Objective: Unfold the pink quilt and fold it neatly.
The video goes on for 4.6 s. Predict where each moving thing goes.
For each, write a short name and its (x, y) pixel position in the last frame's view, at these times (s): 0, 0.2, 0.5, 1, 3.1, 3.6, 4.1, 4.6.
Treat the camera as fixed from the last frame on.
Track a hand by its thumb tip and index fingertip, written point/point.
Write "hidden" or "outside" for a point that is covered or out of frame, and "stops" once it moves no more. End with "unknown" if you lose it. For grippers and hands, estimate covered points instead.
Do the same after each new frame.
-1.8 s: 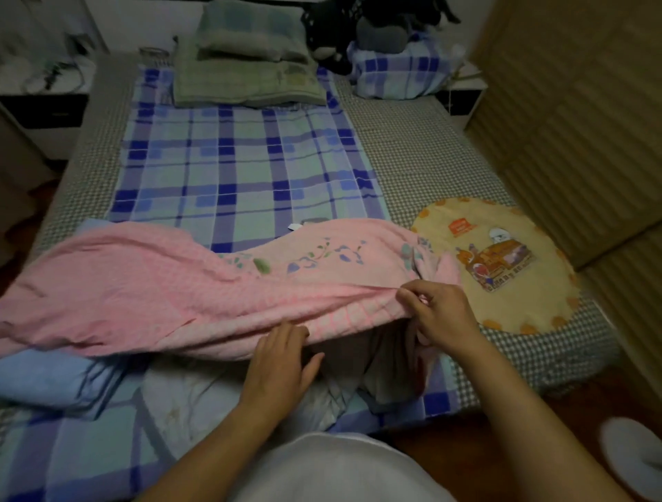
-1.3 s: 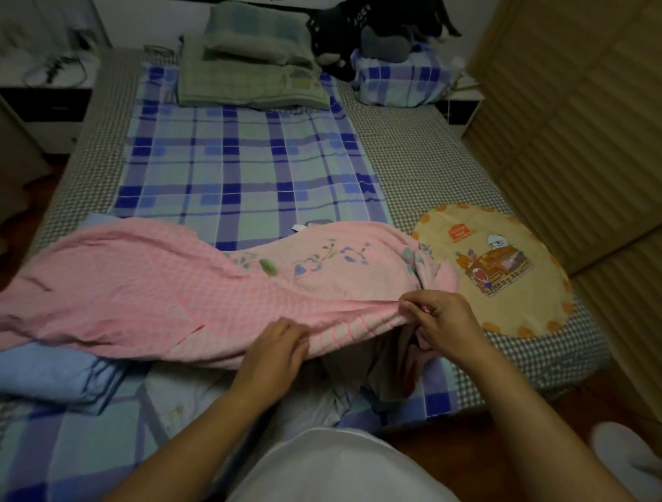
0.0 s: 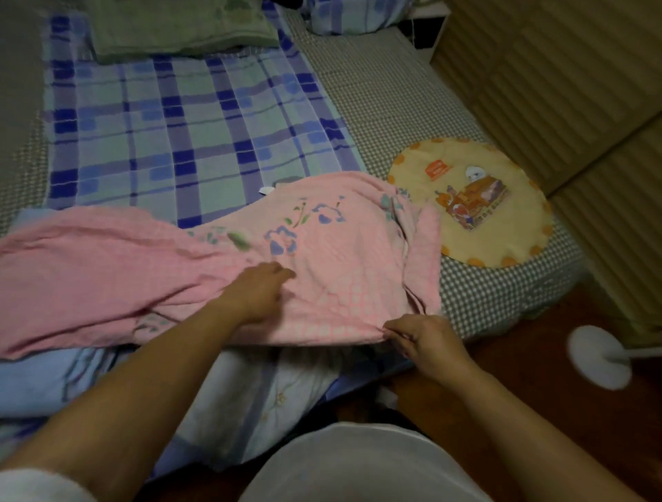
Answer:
pink floral quilt: (243, 264) (264, 270) (257, 264) (205, 285) (202, 192) (242, 275) (220, 274) (205, 287)
left hand: (277, 295)/(289, 272) (322, 328)/(339, 316) (281, 318)/(275, 306) (201, 379)/(225, 348) (171, 295)/(181, 287) (206, 378)/(212, 367) (253, 347)/(261, 327) (227, 353)/(214, 335)
right hand: (391, 332)/(384, 330) (402, 338)/(388, 328) (418, 320)/(409, 313) (394, 239)/(390, 236) (469, 143)/(463, 124) (435, 283)/(428, 266) (293, 349)/(263, 303) (317, 281)/(313, 268)

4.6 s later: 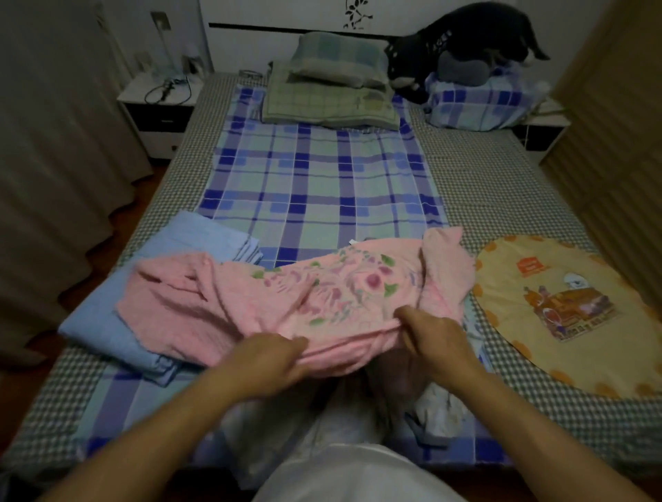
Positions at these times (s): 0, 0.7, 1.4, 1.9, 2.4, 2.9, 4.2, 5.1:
pink floral quilt: (310, 305) (302, 308) (338, 303) (338, 322) (334, 324) (330, 325) (338, 333) (338, 334)
left hand: (311, 365)/(301, 348) (347, 338)/(331, 321) (306, 332)/(304, 311) (287, 387)/(268, 410) (274, 407)/(285, 381) (286, 396)/(293, 399) (210, 402)/(200, 396) (189, 420)/(194, 399)
right hand: (403, 332)/(400, 319) (367, 293)/(377, 291) (417, 227)/(410, 226) (434, 212)/(428, 211) (459, 251)/(445, 244) (439, 244)/(430, 235) (461, 299)/(455, 291) (458, 308)/(452, 302)

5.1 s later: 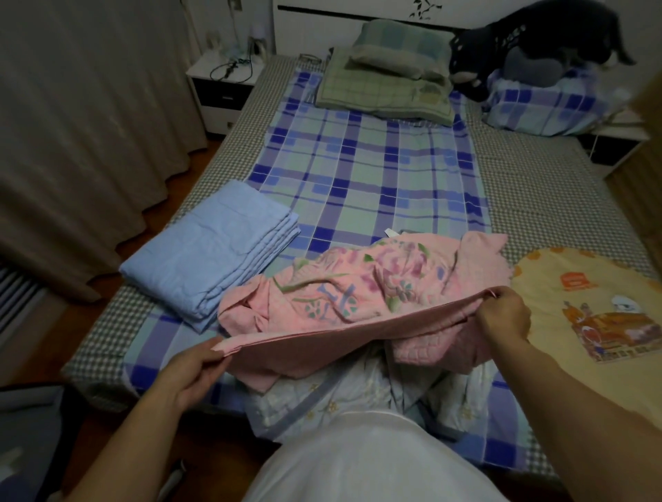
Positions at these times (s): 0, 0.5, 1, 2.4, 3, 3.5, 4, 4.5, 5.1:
pink floral quilt: (367, 305) (369, 305) (368, 309) (368, 327) (373, 324) (383, 313) (387, 302) outside (354, 289)
left hand: (224, 358)/(229, 342) (213, 356)/(223, 346) (204, 358)/(212, 363) (197, 424)/(200, 423) (206, 427)/(210, 425) (201, 376)/(208, 380) (241, 305)/(247, 311) outside (189, 376)/(206, 360)
right hand: (491, 300)/(486, 294) (491, 304)/(485, 299) (471, 326)/(467, 322) (448, 396)/(457, 375) (463, 405)/(466, 378) (484, 385)/(480, 365) (476, 338)/(468, 332) outside (464, 380)/(453, 376)

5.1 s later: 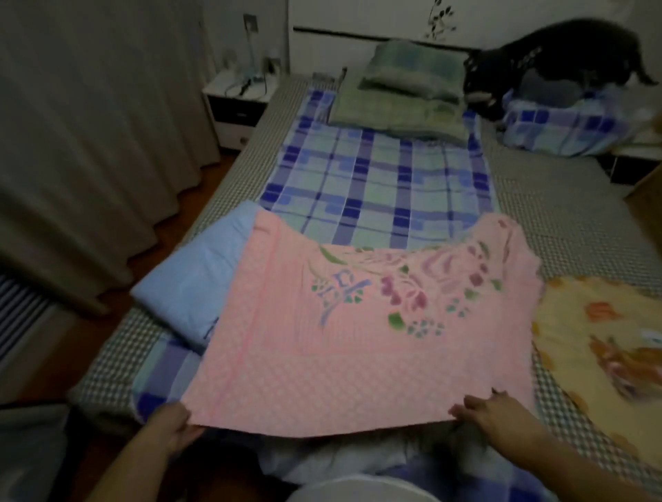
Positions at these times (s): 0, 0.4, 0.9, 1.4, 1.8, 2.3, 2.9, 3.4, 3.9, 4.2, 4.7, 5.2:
pink floral quilt: (372, 326) (373, 328) (441, 295) (451, 315) (460, 317) (437, 309) (449, 299) (447, 310) (437, 313) (420, 315) (419, 316) (419, 310)
left hand: (198, 419)/(217, 400) (196, 350)/(206, 337) (495, 359)/(479, 299) (428, 377)/(421, 370) (456, 409)/(482, 367) (431, 397)/(419, 391) (376, 338)/(367, 345) (342, 330)/(334, 333) (399, 368)/(399, 365) (380, 394)/(385, 389) (400, 417)/(401, 405) (399, 408)/(399, 390)
right hand: (491, 432)/(477, 425) (508, 403)/(516, 405) (566, 256)/(550, 257) (522, 477)/(519, 422) (532, 459)/(517, 442) (460, 408)/(453, 390) outside outside (485, 342)/(473, 298) (410, 389)/(407, 381) (405, 397)/(405, 396) (414, 394)/(413, 394)

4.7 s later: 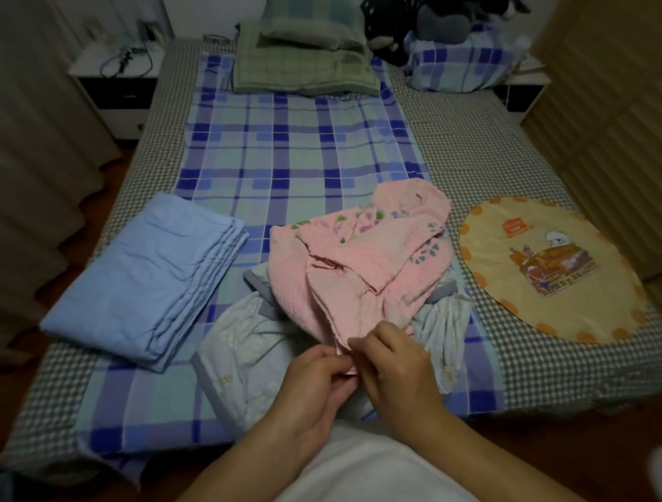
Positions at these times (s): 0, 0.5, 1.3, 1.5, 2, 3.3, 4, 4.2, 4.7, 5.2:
pink floral quilt: (354, 267) (353, 261) (357, 258) (358, 256) (565, 69) (448, 221) (458, 224) (465, 241) (589, 113) (544, 120)
left hand: (355, 366)/(353, 355) (354, 359)/(351, 342) (354, 333)/(370, 328) (360, 303)/(370, 286) (508, 130)/(515, 102) (515, 282)/(491, 262) (461, 261)/(466, 255) (449, 246)/(461, 238) outside (516, 84)/(496, 100)
right hand: (355, 347)/(356, 346) (363, 341)/(363, 341) (370, 340)/(373, 330) (387, 303)/(394, 298) outside (622, 136)/(661, 128) (614, 171)/(644, 167) (616, 184)/(647, 175) outside outside

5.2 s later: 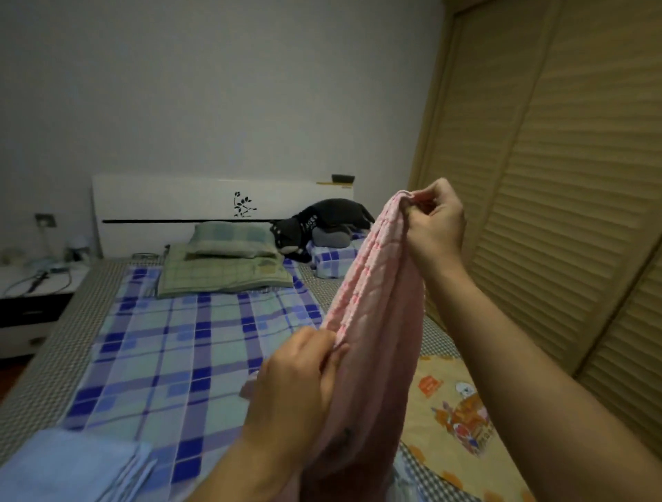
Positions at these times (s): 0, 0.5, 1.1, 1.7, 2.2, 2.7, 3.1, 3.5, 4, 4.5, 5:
pink floral quilt: (367, 357) (327, 411) (354, 482) (343, 427) (347, 435) (342, 425) (340, 422) (333, 419) (330, 411) (340, 434) (351, 452)
left hand: (341, 347)/(335, 353) (275, 357)/(269, 382) (350, 405)/(334, 390) (328, 446)/(313, 399) (266, 457)/(262, 396) outside/(308, 497) outside outside outside outside outside
right hand: (406, 200)/(415, 205) (379, 270)/(382, 265) (356, 411)/(361, 413) (369, 314)/(359, 320) (384, 307)/(373, 313) (367, 297)/(362, 309) (364, 290)/(363, 300) (358, 293)/(351, 307) (364, 286)/(358, 296) (396, 301)/(395, 298) (425, 345)/(422, 339)

